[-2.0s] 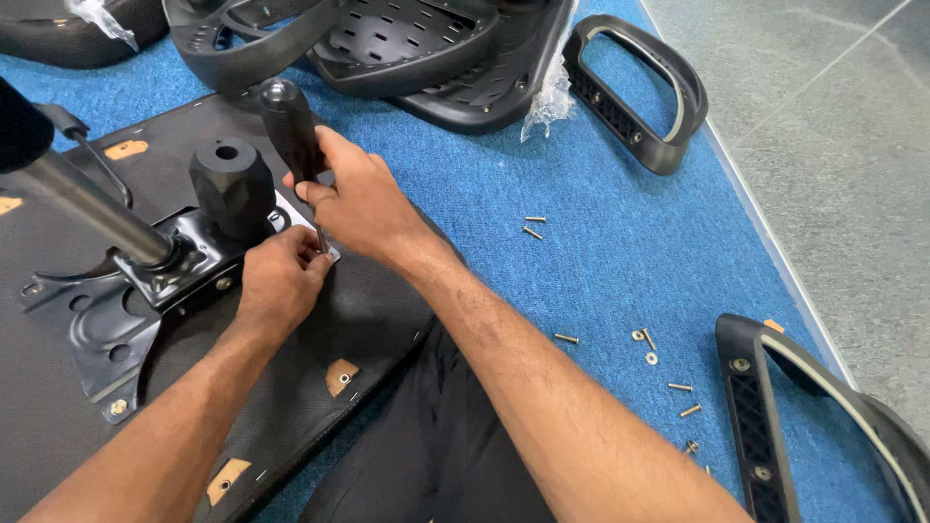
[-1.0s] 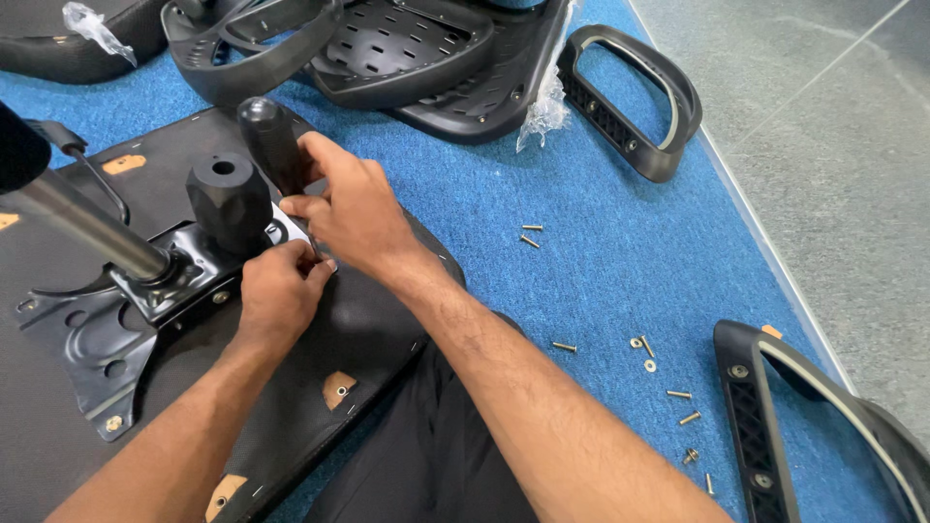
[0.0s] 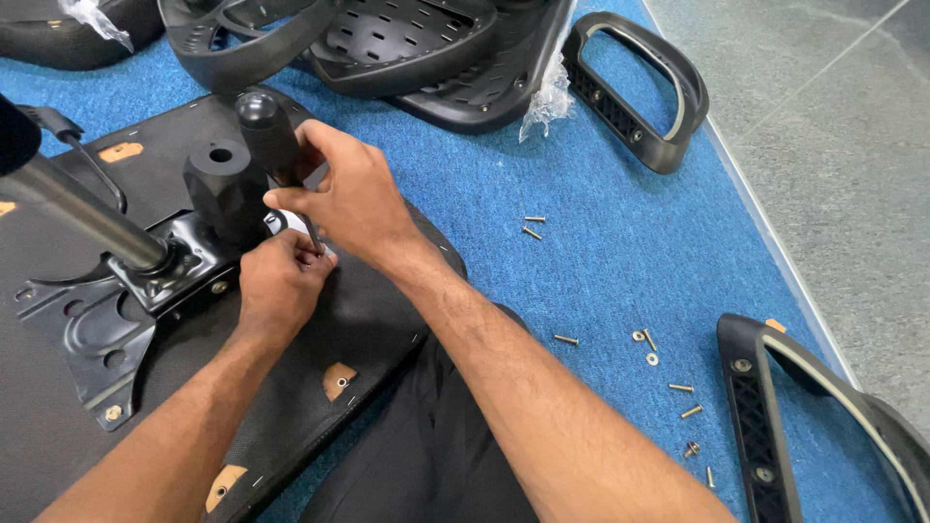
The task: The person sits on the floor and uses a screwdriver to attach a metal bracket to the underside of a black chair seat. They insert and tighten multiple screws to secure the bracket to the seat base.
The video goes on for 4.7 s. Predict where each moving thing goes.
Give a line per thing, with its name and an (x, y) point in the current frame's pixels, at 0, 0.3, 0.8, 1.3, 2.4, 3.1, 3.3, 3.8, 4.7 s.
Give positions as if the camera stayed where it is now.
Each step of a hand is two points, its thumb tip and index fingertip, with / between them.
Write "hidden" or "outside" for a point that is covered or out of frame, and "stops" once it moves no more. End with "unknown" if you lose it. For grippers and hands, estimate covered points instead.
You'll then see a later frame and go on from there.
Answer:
black-handled screwdriver: (285, 167) (302, 171) (304, 170) (306, 170) (313, 165) (306, 172) (306, 174) (312, 164) (275, 173)
right hand: (269, 196)/(288, 170) (296, 203)/(283, 160) (273, 200)/(287, 156) (278, 204)/(291, 160) (298, 193)/(304, 151) (289, 195)/(309, 168) (300, 206)/(305, 157) (274, 177)/(297, 138) (282, 204)/(272, 165)

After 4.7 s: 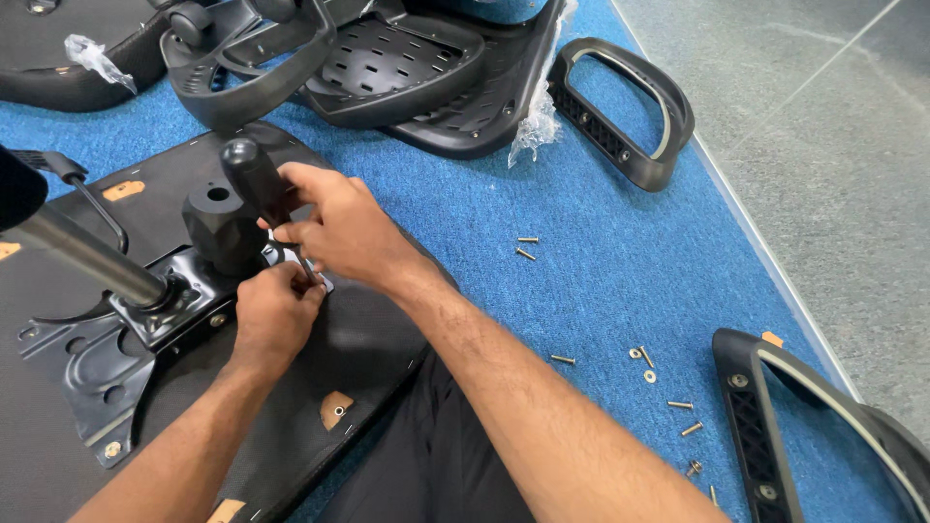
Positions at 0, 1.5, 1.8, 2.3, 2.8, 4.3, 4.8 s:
black-handled screwdriver: (270, 203) (287, 195) (296, 193) (288, 197) (275, 192) (286, 209) (287, 209)
right hand: (277, 233)/(267, 196) (272, 216)/(293, 182) (282, 223)/(280, 183) (289, 216)/(272, 185) (269, 210)/(265, 178) (232, 225)/(260, 191) (251, 116)/(257, 167)

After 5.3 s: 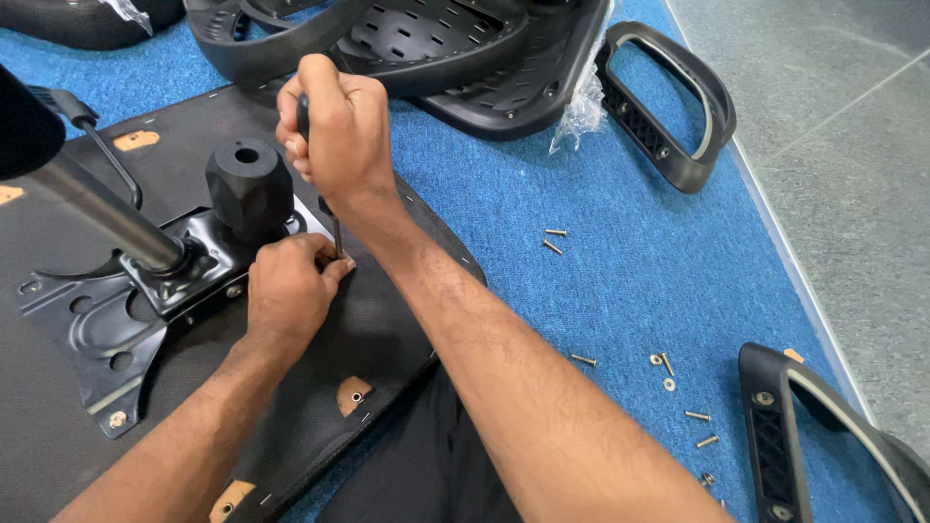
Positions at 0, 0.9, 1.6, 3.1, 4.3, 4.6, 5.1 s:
black-handled screwdriver: (320, 177) (365, 181) (320, 182) (325, 174) (310, 187) (306, 190) (314, 182)
left hand: (350, 262)/(339, 260) (356, 253)/(341, 248) (350, 255)/(337, 246) (351, 262)/(343, 254) (322, 246)/(317, 239) (341, 247)/(330, 237) (345, 257)/(338, 247)
right hand: (308, 71)/(293, 125) (389, 73)/(363, 127) (282, 72)/(261, 133) (279, 83)/(307, 149) (277, 83)/(257, 150) (255, 85)/(263, 157) (273, 90)/(294, 166)

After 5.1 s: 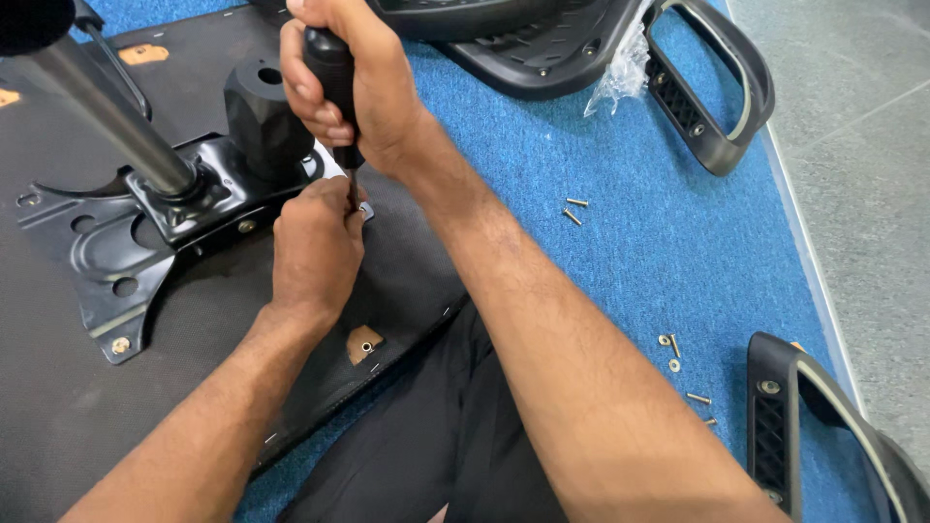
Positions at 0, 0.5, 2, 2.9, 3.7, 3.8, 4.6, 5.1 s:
black-handled screwdriver: (341, 116) (352, 109) (325, 73) (582, 221) (551, 178) (520, 193) (365, 324) (366, 343)
brass screw: (571, 216) (571, 216) (571, 216) (571, 216) (520, 219) (490, 241) hidden hidden
left hand: (362, 207)/(355, 196) (348, 205)/(349, 184) (367, 226)/(355, 207) (509, 243)/(507, 218) (505, 221)/(498, 214) (492, 225)/(496, 239) outside outside
right hand: outside/(321, 95) outside/(332, 71) (248, 15)/(294, 110) (565, 259)/(566, 264) (530, 209)/(526, 215) (495, 232)/(499, 236) (309, 380)/(366, 359) (281, 415)/(354, 378)

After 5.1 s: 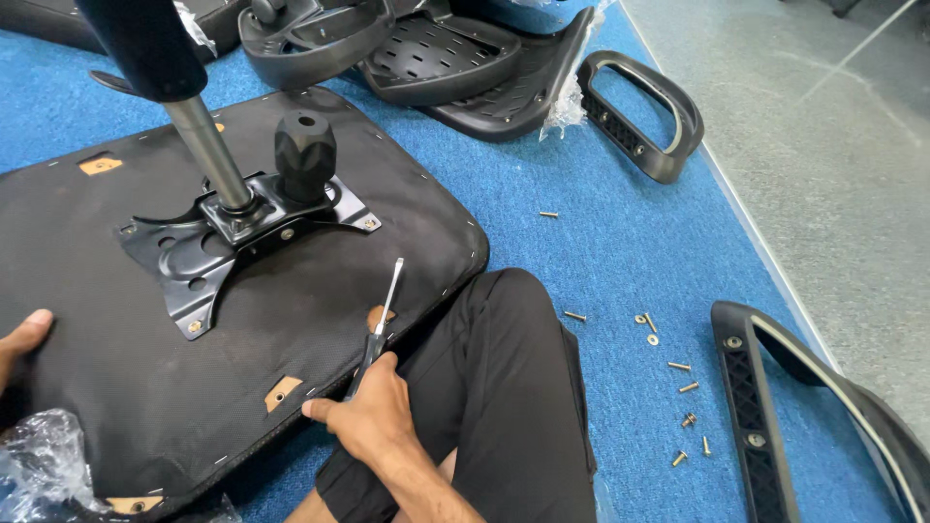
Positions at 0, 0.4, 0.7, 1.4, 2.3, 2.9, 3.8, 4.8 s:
black-handled screwdriver: (376, 338) (378, 340) (387, 323) (410, 211) (282, 343) (361, 297) (368, 303) (362, 293)
black chair seat with metal bracket and post: (232, 273) (240, 277) (238, 271) (192, 242) (206, 242) (219, 249) (261, 253) (251, 248)
left hand: (67, 316)/(66, 368) (52, 327)/(48, 390) (48, 323)/(32, 387) (112, 356)/(138, 362) (158, 346)/(148, 386) (165, 343)/(132, 394) (201, 363)/(100, 381) (237, 281)/(220, 280)
right hand: (310, 400)/(369, 373) (317, 404)/(371, 365) (335, 389)/(375, 339) (388, 267)/(406, 232) (287, 420)/(312, 350) (392, 358)/(387, 316) (352, 351)/(369, 342) (348, 333)/(362, 333)

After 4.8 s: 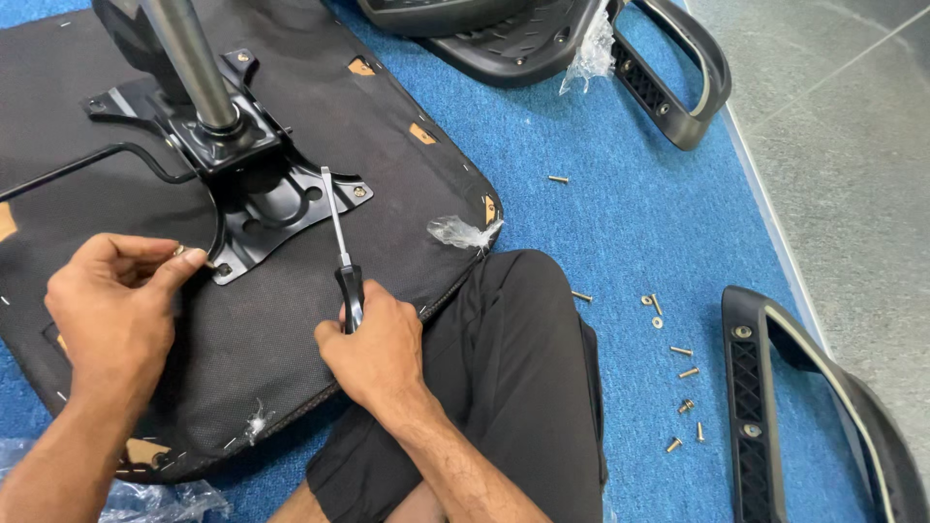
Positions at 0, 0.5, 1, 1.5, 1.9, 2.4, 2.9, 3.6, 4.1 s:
black-handled screwdriver: (349, 276) (342, 275) (330, 287) (322, 269) (327, 281) (312, 298) (284, 278) (244, 114) (205, 167)
brass screw: (182, 251) (215, 264) (217, 267) hidden hidden hidden hidden (220, 257) (229, 257)
left hand: (192, 253)/(170, 251) (219, 264)/(200, 264) (227, 268)/(205, 266) (217, 268)/(214, 241) (226, 268)/(213, 233) (243, 251)/(223, 242) (258, 297)/(247, 259) (231, 276)/(200, 246) (240, 259)/(220, 253)
right hand: (331, 323)/(347, 323) (324, 322)/(346, 322) (317, 335)/(342, 317) (284, 335)/(292, 338) (280, 373)/(299, 357) (283, 375)/(301, 356) (252, 369)/(273, 345) (177, 58)/(201, 12) (156, 87)/(204, 117)

